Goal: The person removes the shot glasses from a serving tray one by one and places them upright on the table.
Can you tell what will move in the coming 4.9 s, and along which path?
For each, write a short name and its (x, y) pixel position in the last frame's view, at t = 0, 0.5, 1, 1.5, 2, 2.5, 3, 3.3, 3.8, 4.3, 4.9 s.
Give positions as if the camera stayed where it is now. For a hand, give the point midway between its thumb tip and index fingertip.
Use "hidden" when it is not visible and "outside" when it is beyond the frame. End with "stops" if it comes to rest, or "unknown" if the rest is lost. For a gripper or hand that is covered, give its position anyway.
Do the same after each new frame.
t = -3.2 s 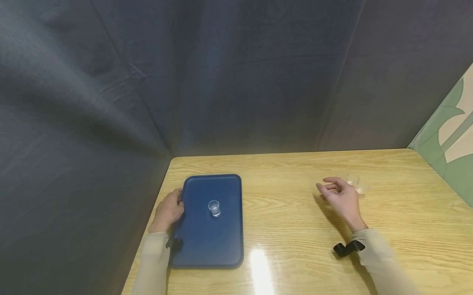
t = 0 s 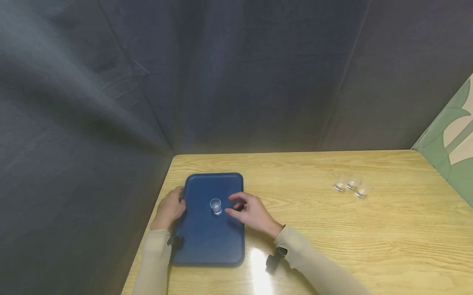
clear shot glass: (216, 206) (216, 206) (216, 206) (216, 206) (215, 206) (216, 206) (217, 205) (219, 204) (223, 202) (233, 200) (240, 195)
right hand: (233, 206) (225, 205) (224, 205) (222, 207) (220, 206) (219, 206) (221, 206) (223, 204) (227, 202) (236, 198) (244, 193)

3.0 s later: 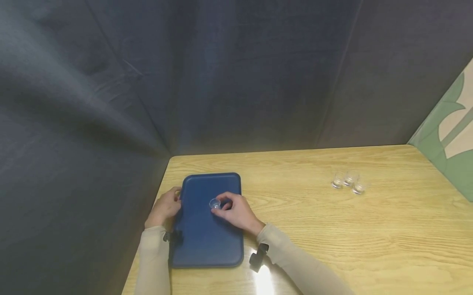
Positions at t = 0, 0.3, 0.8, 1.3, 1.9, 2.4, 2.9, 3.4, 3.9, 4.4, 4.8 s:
clear shot glass: (215, 206) (217, 204) (221, 202) (230, 200) (237, 195) (249, 192) (260, 191) (272, 190) (284, 188) (295, 188) (307, 185)
right hand: (219, 206) (221, 205) (225, 202) (234, 198) (242, 193) (253, 189) (265, 186) (278, 185) (290, 184) (302, 183) (315, 181)

